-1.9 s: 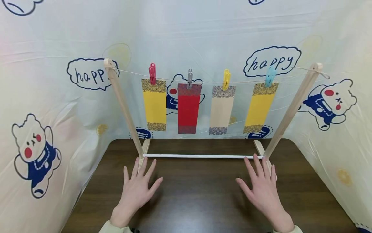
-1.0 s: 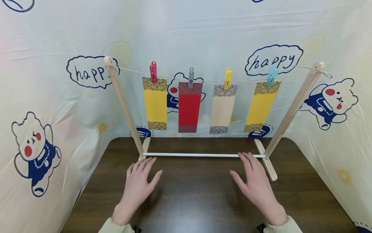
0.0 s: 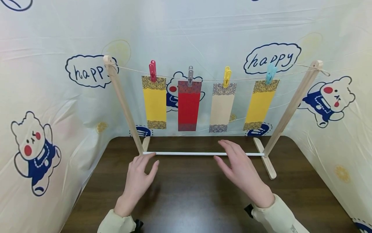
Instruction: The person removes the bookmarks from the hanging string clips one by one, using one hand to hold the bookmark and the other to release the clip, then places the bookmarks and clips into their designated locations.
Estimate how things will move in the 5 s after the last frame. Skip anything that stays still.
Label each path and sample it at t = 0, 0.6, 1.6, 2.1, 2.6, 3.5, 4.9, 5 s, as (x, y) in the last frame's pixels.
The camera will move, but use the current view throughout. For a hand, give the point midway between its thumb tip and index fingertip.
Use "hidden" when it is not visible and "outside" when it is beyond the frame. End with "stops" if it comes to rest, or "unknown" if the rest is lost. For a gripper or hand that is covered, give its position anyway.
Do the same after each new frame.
left hand: (151, 159) (151, 151) (148, 138) (147, 130) (144, 122) (142, 113) stops
right hand: (212, 151) (202, 145) (186, 129) (179, 121) (172, 111) (158, 87) (145, 66) (146, 65)

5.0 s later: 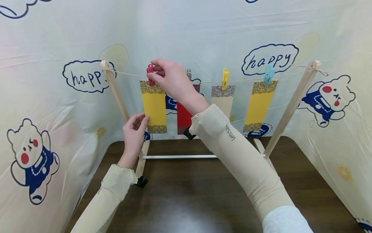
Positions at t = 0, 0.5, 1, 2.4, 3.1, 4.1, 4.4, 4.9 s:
yellow bookmark: (155, 108) (154, 109) (154, 109) (152, 110) (153, 115) (154, 124) (153, 126) (154, 129)
red clothespin: (151, 75) (151, 76) (151, 75) (151, 67) (157, 71) (171, 91) (175, 97) (180, 104)
left hand: (141, 115) (141, 116) (141, 116) (139, 118) (140, 122) (140, 131) (140, 132) (141, 135)
right hand: (143, 69) (142, 70) (142, 71) (144, 62) (151, 68) (164, 90) (168, 96) (174, 102)

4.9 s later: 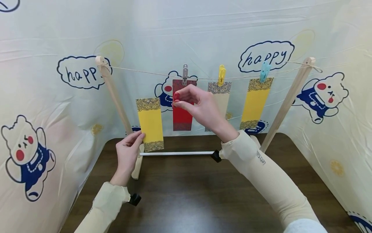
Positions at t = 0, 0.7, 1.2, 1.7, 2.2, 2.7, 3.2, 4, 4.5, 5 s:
yellow bookmark: (151, 126) (154, 131) (154, 136) (156, 142) (157, 148) (159, 152) (158, 157) (159, 164) (155, 171) (152, 175)
red clothespin: (176, 100) (185, 110) (197, 117) (208, 123) (217, 130) (226, 135) (235, 144) (250, 153) (255, 156) (256, 158)
left hand: (138, 132) (140, 138) (141, 142) (142, 149) (143, 154) (145, 158) (144, 162) (145, 168) (141, 174) (139, 179)
right hand: (171, 99) (181, 110) (193, 116) (204, 124) (212, 131) (220, 137) (230, 144) (244, 153) (249, 157) (250, 159)

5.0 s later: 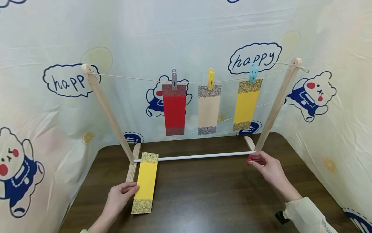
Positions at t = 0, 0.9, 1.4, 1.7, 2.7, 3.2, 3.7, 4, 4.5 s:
yellow bookmark: (146, 182) (144, 188) stops
red clothespin: (250, 159) (250, 159) (251, 160) (252, 161) (253, 165) (253, 168) (251, 172) (249, 174) (248, 176)
left hand: (133, 187) (131, 193) (130, 194) (130, 194) (129, 193) (133, 189) (134, 186) stops
right hand: (244, 161) (244, 161) (245, 162) (246, 163) (247, 167) (246, 169) (245, 175) (243, 177) (243, 180)

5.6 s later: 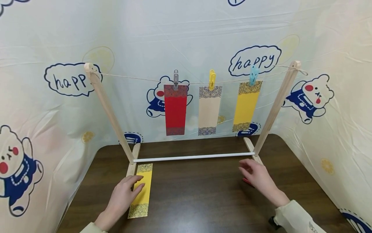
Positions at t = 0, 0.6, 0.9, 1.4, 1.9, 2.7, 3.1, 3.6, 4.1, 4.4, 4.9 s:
left hand: (138, 182) (142, 177) (147, 173) (154, 166) (158, 160) (161, 148) (160, 142) (159, 137) (161, 131) (161, 127) (162, 124)
right hand: (235, 167) (228, 162) (225, 158) (221, 152) (217, 147) (209, 138) (205, 133) (201, 126) (197, 112) (193, 105) (186, 90)

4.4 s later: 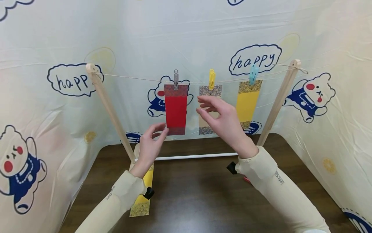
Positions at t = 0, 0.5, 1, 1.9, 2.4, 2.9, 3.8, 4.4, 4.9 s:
right hand: (193, 104) (186, 90) (177, 79) (173, 73) (172, 72) (171, 72) (170, 73) (171, 69) (172, 67)

